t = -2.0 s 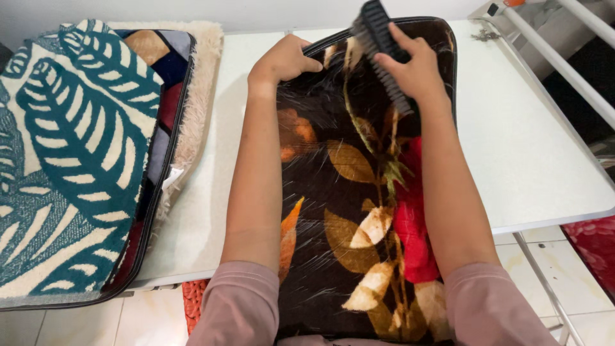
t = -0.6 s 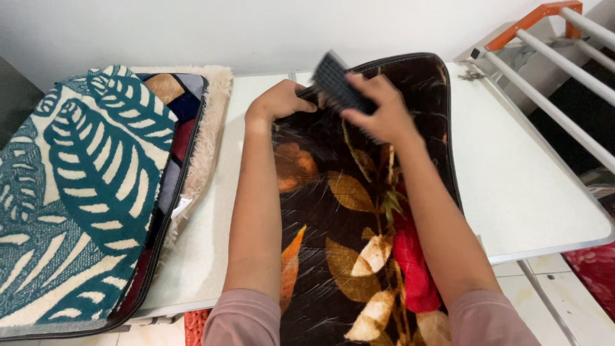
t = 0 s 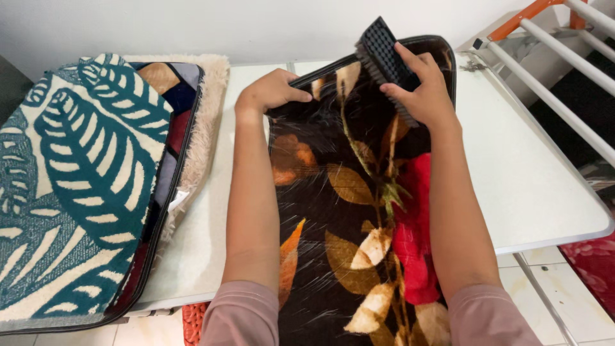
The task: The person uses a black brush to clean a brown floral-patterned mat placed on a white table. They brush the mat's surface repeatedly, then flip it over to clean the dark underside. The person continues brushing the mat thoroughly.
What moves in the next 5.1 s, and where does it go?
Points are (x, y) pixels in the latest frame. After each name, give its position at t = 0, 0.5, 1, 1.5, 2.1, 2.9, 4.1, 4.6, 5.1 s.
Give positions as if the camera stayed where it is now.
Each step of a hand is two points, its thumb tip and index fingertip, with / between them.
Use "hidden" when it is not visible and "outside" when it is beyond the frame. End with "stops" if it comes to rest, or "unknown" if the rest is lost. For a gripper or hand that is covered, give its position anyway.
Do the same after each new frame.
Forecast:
black scrub brush: (390, 69) (361, 95) (442, 51) (370, 75) (448, 67) (450, 78) (476, 83) (367, 112) (436, 62)
left hand: (308, 100)/(304, 98) (302, 93)/(300, 91) (309, 94)/(305, 92) (310, 97)/(304, 95) (312, 96)/(309, 92) (313, 99)/(312, 93) (306, 96)/(305, 90) (303, 92)/(304, 85) (306, 91)/(305, 84)
right hand: (380, 89)/(396, 44) (357, 121)/(350, 78) (427, 69)/(458, 29) (364, 97)/(374, 58) (437, 67)/(467, 38) (440, 73)/(465, 56) (467, 76)/(497, 59) (363, 129)/(359, 98) (420, 78)/(442, 44)

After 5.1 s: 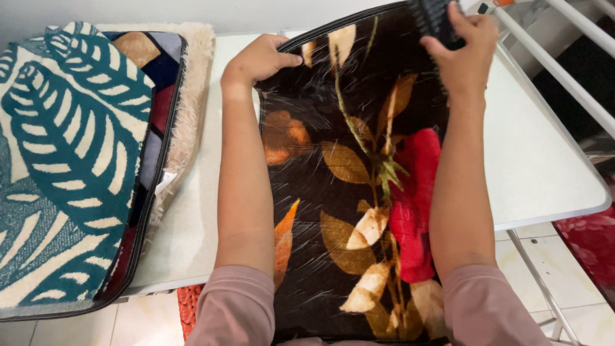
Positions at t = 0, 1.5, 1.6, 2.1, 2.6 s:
black scrub brush: (440, 27) (342, 72) (334, 82) (410, 75) (348, 65)
left hand: (298, 62)/(296, 55) (303, 41)/(294, 41) (299, 44)/(291, 43) (289, 35)/(281, 41) (284, 14)/(277, 20)
right hand: (421, 46)/(448, 6) (331, 84)/(340, 34) (320, 85)/(330, 39) (397, 64)/(421, 40) (337, 65)/(352, 24)

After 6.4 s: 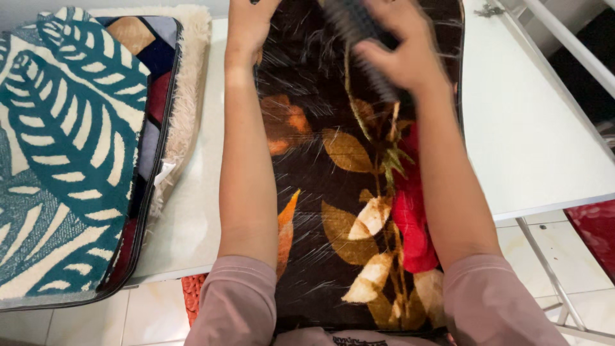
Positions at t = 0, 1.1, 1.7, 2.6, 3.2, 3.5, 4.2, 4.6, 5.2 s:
black scrub brush: (367, 37) (326, 54) (361, 51) (311, 57) (371, 45) (431, 44) (309, 68) (339, 62) (443, 45)
right hand: (366, 45)/(376, 6) (322, 59)/(340, 8) (353, 37)/outside (301, 53)/(330, 1) (366, 33)/outside (433, 20)/outside (295, 66)/(322, 18) (326, 53)/(357, 10) (444, 22)/outside

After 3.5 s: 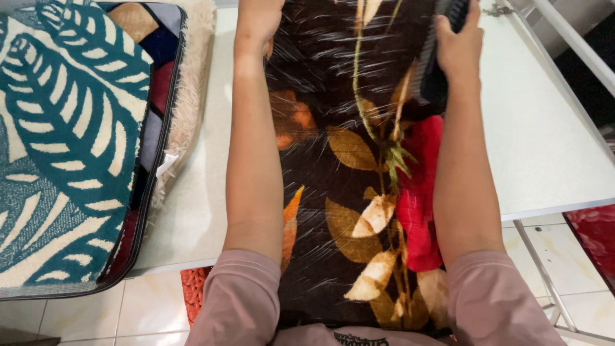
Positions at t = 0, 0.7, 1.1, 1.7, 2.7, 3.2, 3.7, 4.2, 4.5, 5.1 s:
black scrub brush: (439, 43) (318, 64) (347, 59) (450, 45) (359, 53) (462, 67) (469, 40) (394, 48) (415, 49) (408, 50)
left hand: outside/(275, 8) outside/(266, 4) outside/(262, 8) outside/(268, 8) outside outside/(271, 9) outside/(275, 3) (292, 33)/(275, 20) (323, 49)/(333, 49) (330, 62)/(333, 68)
right hand: (441, 20)/outside (304, 61)/(333, 13) (335, 49)/(368, 6) (453, 21)/outside (348, 47)/(376, 4) (468, 43)/(484, 34) (478, 8)/outside (389, 23)/outside (430, 13)/(435, 3) (414, 23)/(427, 7)

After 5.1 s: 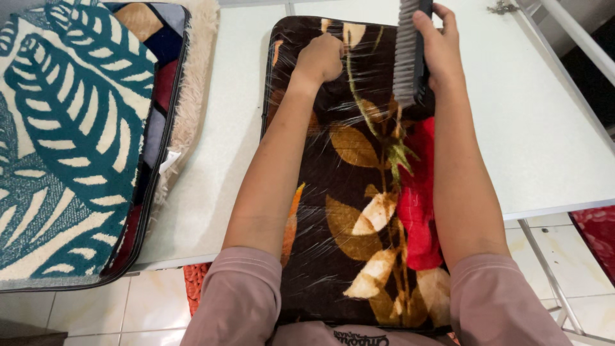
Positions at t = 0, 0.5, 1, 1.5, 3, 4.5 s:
black scrub brush: (411, 46) (374, 49) (323, 57) (366, 63) outside (364, 41)
brown floral mat with dark underside: (366, 163) (366, 163) (366, 165) (373, 169) (339, 104) (324, 158)
left hand: (334, 59)/(336, 65) (382, 12)/outside (344, 39)/(323, 45) (383, 43)/(380, 58) outside (365, 3)/(356, 21)
right hand: (417, 19)/(431, 3) (382, 22)/outside (420, 75)/(446, 62) (453, 76)/(450, 79) outside (349, 46)/(364, 26)

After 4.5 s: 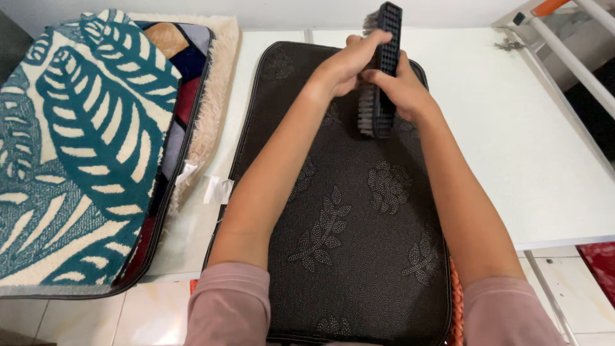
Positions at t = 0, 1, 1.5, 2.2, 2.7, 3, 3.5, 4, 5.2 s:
black scrub brush: (381, 70) (402, 102) (450, 122) (461, 40) (394, 71) (388, 82) (406, 77) (392, 83) (420, 94)
brown floral mat with dark underside: (336, 178) (315, 162) (341, 177) (298, 208) (296, 214) (299, 213) stops
left hand: (385, 36)/(374, 51) (338, 58)/(303, 42) (368, 71)/(341, 34) (378, 123)/(352, 98) (360, 128)/(343, 101) (358, 122)/(344, 106) (360, 119)/(355, 92) (353, 124)/(342, 98) (327, 129)/(323, 115)
right hand: (368, 74)/(381, 56) (408, 88)/(389, 99) (457, 103)/(433, 123) (472, 5)/(458, 9) (389, 84)/(401, 42) (382, 93)/(392, 57) (397, 89)/(412, 39) (382, 100)/(390, 46) (405, 81)/(424, 54)

